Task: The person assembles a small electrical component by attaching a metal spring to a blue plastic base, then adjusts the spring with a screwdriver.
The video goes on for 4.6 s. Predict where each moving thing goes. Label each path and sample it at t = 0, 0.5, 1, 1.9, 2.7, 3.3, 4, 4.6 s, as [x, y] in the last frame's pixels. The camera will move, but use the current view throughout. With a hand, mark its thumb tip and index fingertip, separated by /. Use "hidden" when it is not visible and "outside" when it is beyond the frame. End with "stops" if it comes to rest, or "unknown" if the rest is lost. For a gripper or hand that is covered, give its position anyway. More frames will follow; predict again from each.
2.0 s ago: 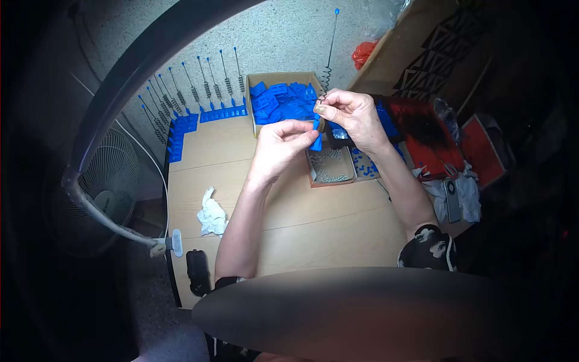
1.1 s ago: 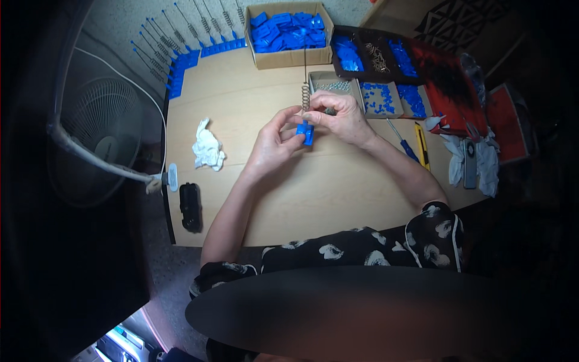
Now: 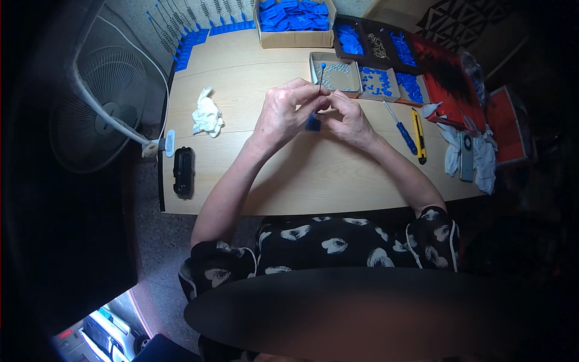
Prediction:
spring antenna with blue plastic base: [318, 98] [311, 99] [309, 99] [301, 100] [317, 95] [319, 95] [322, 93] [322, 98]
left hand: [323, 99]/[325, 92] [315, 99]/[317, 91] [312, 100]/[313, 92] [302, 103]/[306, 95] [310, 115]/[308, 108] [313, 110]/[310, 105] [314, 109]/[309, 106] [311, 127]/[310, 117]
right hand: [319, 116]/[317, 104] [312, 111]/[305, 101] [308, 112]/[304, 103] [302, 114]/[300, 100] [315, 103]/[314, 95] [316, 104]/[317, 95] [319, 100]/[319, 92] [319, 104]/[322, 101]

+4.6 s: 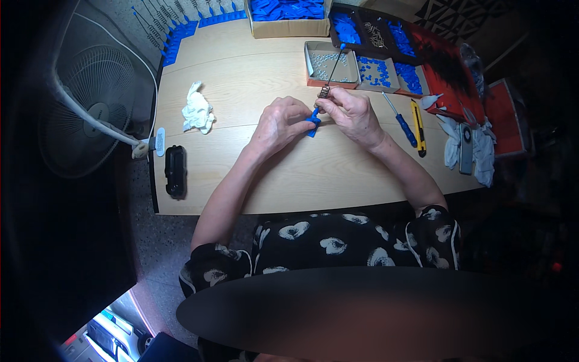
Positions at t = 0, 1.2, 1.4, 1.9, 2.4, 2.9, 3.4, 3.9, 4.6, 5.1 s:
spring antenna with blue plastic base: [323, 95] outside outside outside outside outside outside outside outside outside
left hand: [311, 127]/[310, 116] outside outside outside outside outside outside outside outside outside
right hand: [320, 103]/[323, 99] outside outside outside outside outside outside outside outside outside

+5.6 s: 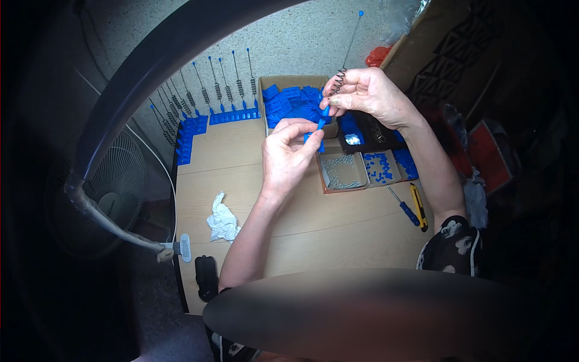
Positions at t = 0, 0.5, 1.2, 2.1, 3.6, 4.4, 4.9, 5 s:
spring antenna with blue plastic base: [336, 88] [336, 78] [341, 82] [332, 87] [296, 85] [375, 155] [382, 239] [386, 240]
left hand: [320, 134]/[318, 128] [328, 133]/[324, 128] [334, 136]/[333, 131] [323, 139]/[321, 134] [294, 145]/[291, 138] [370, 201]/[362, 182] [377, 259]/[375, 248] [380, 264]/[378, 253]
right hand: [332, 99]/[325, 95] [334, 101]/[327, 93] [342, 103]/[338, 104] [330, 113]/[324, 111] [294, 120]/[291, 115] [373, 177]/[370, 171] [383, 252]/[383, 247] [385, 255]/[386, 250]

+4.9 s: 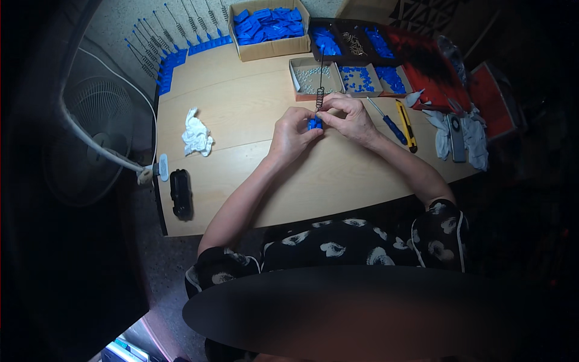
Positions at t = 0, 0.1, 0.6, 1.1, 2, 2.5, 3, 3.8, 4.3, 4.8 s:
spring antenna with blue plastic base: [319, 101] [326, 104] [326, 120] [331, 125] [345, 123] [355, 125] [342, 121] [339, 110] [347, 112] [347, 113]
left hand: [320, 129]/[315, 115] [325, 137]/[320, 122] [326, 145]/[321, 134] [339, 129]/[338, 114] [354, 123]/[353, 115] [365, 126]/[359, 120] [353, 119]/[347, 115] [346, 111]/[342, 108] [352, 111]/[348, 108] [354, 112]/[349, 109]
right hand: [321, 115]/[321, 109] [326, 121]/[327, 115] [327, 133]/[328, 127] [330, 138]/[330, 132] [344, 134]/[345, 129] [353, 136]/[354, 132] [342, 133]/[343, 128] [339, 125]/[339, 120] [346, 125]/[346, 119] [347, 127]/[346, 119]

